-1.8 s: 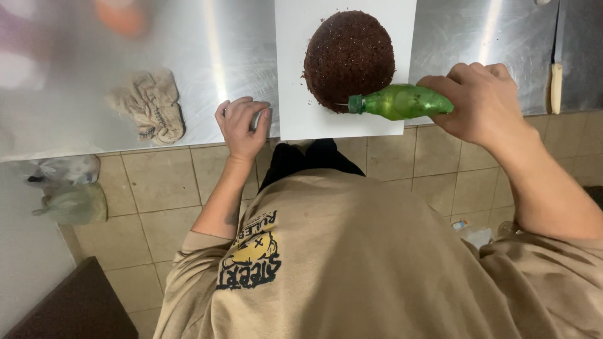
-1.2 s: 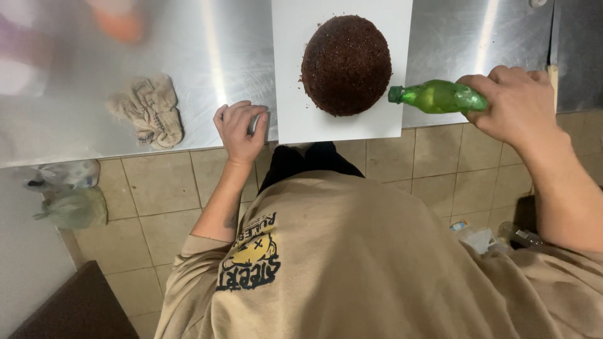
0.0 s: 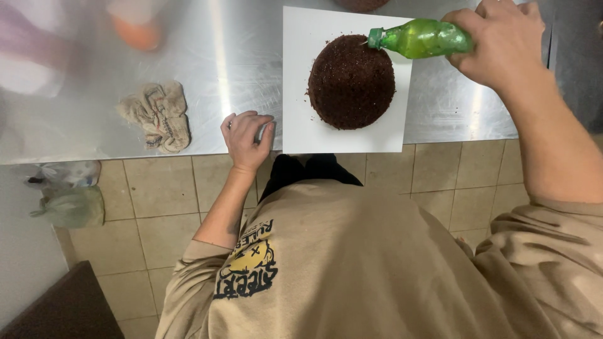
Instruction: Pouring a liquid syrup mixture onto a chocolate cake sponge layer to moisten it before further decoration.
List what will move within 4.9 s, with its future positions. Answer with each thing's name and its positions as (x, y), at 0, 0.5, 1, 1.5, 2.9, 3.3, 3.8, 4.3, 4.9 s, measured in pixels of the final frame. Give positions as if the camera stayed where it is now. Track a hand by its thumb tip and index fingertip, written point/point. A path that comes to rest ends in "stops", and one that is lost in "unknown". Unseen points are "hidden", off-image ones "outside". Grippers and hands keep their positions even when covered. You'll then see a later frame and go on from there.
green plastic bottle: (423, 39) (440, 66) (437, 88) (441, 67) (384, 82) (387, 60) (413, 23) (455, 25) (508, 45)
right hand: (459, 52)/(458, 32) (466, 77)/(470, 57) (469, 96)/(464, 76) (472, 77)/(474, 59) (416, 80)/(408, 69) (419, 64)/(414, 48) (451, 35)/(449, 15) (487, 43)/(489, 18) (487, 88)/(513, 43)

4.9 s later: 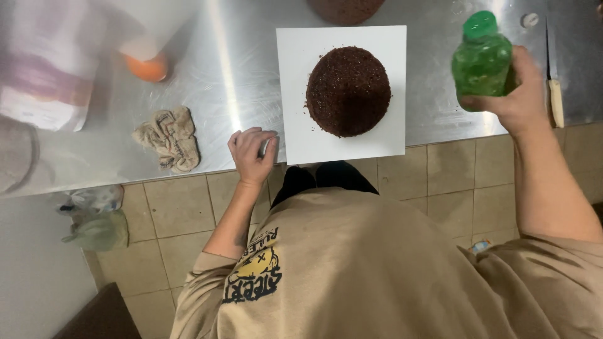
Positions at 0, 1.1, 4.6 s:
green plastic bottle: (481, 64) outside outside
left hand: (274, 138)/(271, 136) (263, 147)/(260, 145) (265, 148)/(262, 145)
right hand: (466, 104)/(486, 62) (479, 29)/outside outside

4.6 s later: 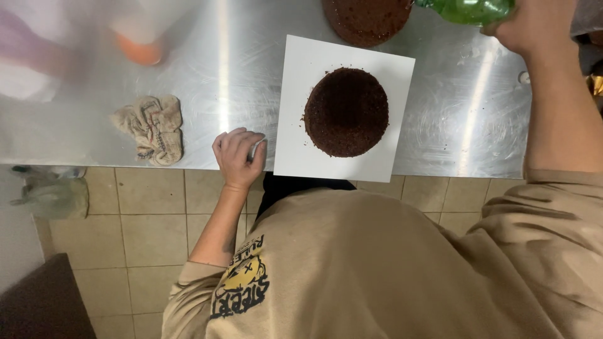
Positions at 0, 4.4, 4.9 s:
right hand: (493, 31)/(505, 5) outside/(494, 4) unknown

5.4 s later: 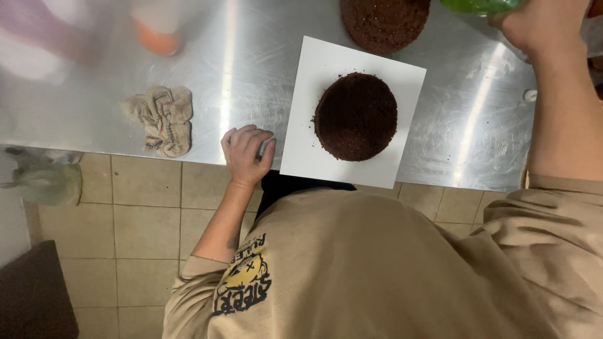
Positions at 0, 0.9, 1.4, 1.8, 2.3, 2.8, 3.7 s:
green plastic bottle: hidden (454, 37) (427, 19) outside outside outside (484, 18)
left hand: (272, 141)/(270, 137) (272, 139)/(269, 136) (271, 140)/(267, 136) (271, 141)/(268, 137) (270, 142)/(267, 138) (265, 153)/(262, 149) (156, 134)/(141, 131)

